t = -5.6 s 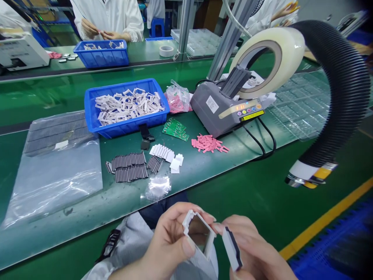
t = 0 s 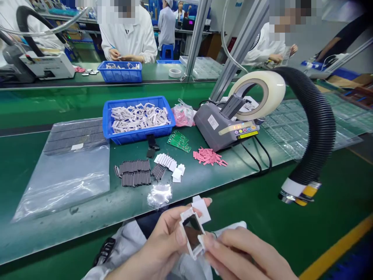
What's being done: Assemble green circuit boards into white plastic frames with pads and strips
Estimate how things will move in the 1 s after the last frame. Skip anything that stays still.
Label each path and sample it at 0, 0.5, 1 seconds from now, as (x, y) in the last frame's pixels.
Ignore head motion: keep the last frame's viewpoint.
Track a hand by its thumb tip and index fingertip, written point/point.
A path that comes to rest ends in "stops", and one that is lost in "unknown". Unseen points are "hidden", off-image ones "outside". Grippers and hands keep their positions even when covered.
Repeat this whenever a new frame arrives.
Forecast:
white plastic frame with dark screen: (193, 232) (196, 235) (198, 242)
left hand: (187, 232)/(199, 213) (193, 237)/(204, 216) (198, 241)/(207, 218)

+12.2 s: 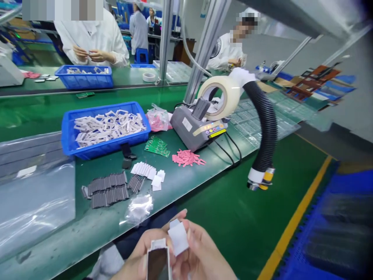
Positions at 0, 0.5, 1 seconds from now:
white plastic frame with dark screen: hidden (207, 229) (249, 219)
white rectangular pad with black edge: (178, 237) (247, 199) (255, 212)
right hand: (188, 231)/(170, 240) (250, 199)/(240, 194) (256, 211)/(245, 205)

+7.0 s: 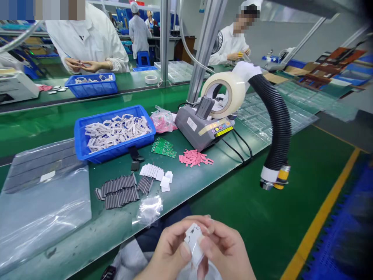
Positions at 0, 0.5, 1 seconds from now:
white plastic frame with dark screen: (195, 243) (171, 243) (173, 238)
white rectangular pad with black edge: (195, 246) (172, 246) (174, 241)
left hand: (190, 245)/(205, 230) (168, 235)/(182, 224) (170, 233)/(183, 220)
right hand: (197, 236)/(194, 248) (206, 225)/(202, 245) (199, 230)/(198, 250)

